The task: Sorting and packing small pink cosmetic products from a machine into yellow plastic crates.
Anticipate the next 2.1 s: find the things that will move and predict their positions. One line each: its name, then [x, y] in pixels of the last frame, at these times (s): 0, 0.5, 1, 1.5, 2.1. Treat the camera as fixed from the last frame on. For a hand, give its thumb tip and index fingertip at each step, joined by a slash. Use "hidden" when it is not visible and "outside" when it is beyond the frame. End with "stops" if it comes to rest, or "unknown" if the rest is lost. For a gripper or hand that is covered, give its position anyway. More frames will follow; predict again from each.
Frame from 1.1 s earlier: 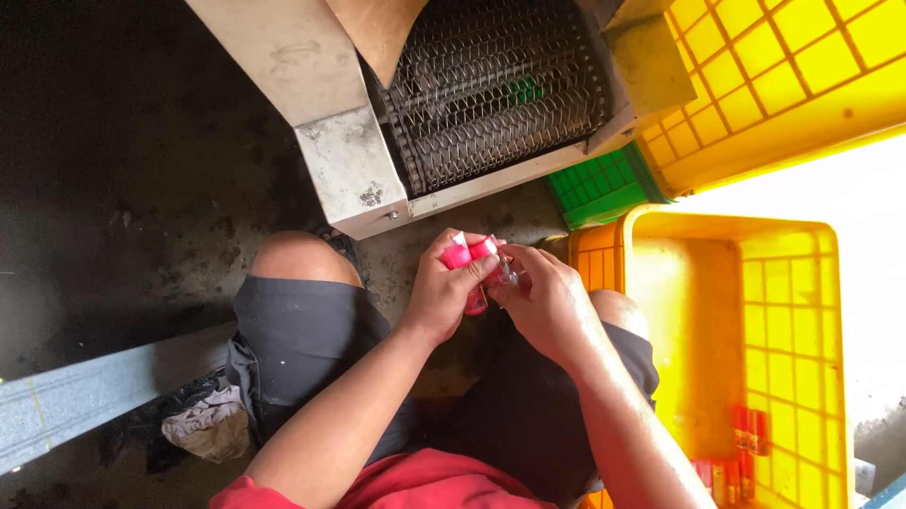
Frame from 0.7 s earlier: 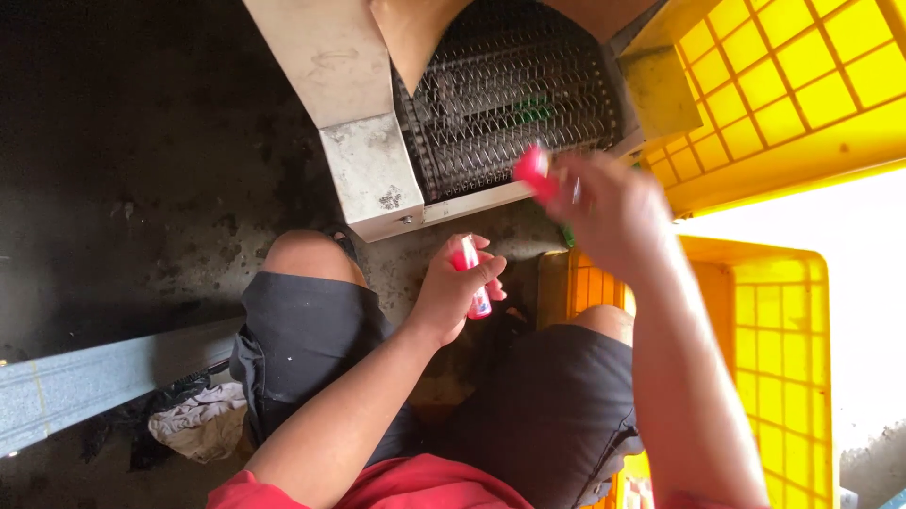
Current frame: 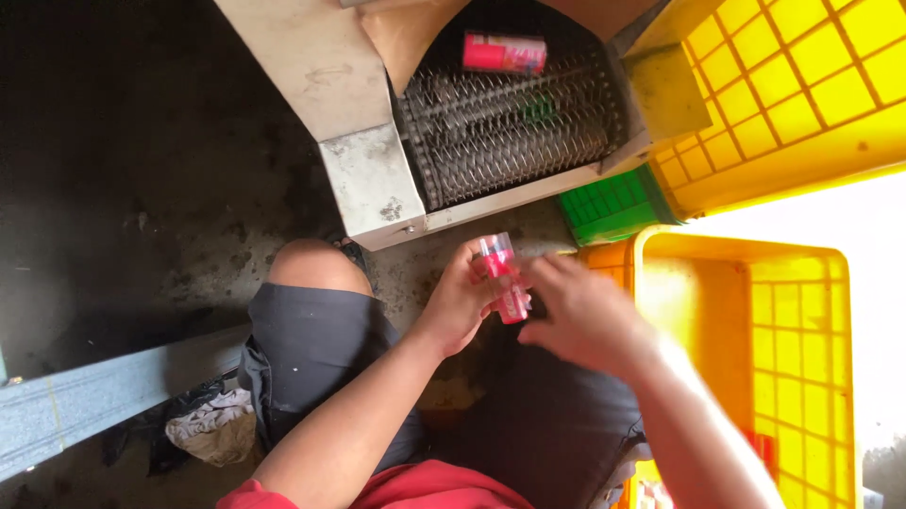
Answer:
sleeved pack of pink cosmetic tubes: [504, 280] [504, 281] [491, 272] [544, 95] hidden
left hand: [514, 277]/[498, 241] [516, 284]/[503, 259] [521, 286]/[487, 251] [535, 334]/[531, 329] [672, 306]/[665, 314]
right hand: [527, 346]/[524, 286] [505, 319]/[514, 284] [498, 301]/[508, 276] [556, 105]/[564, 80] [748, 447]/[753, 432]

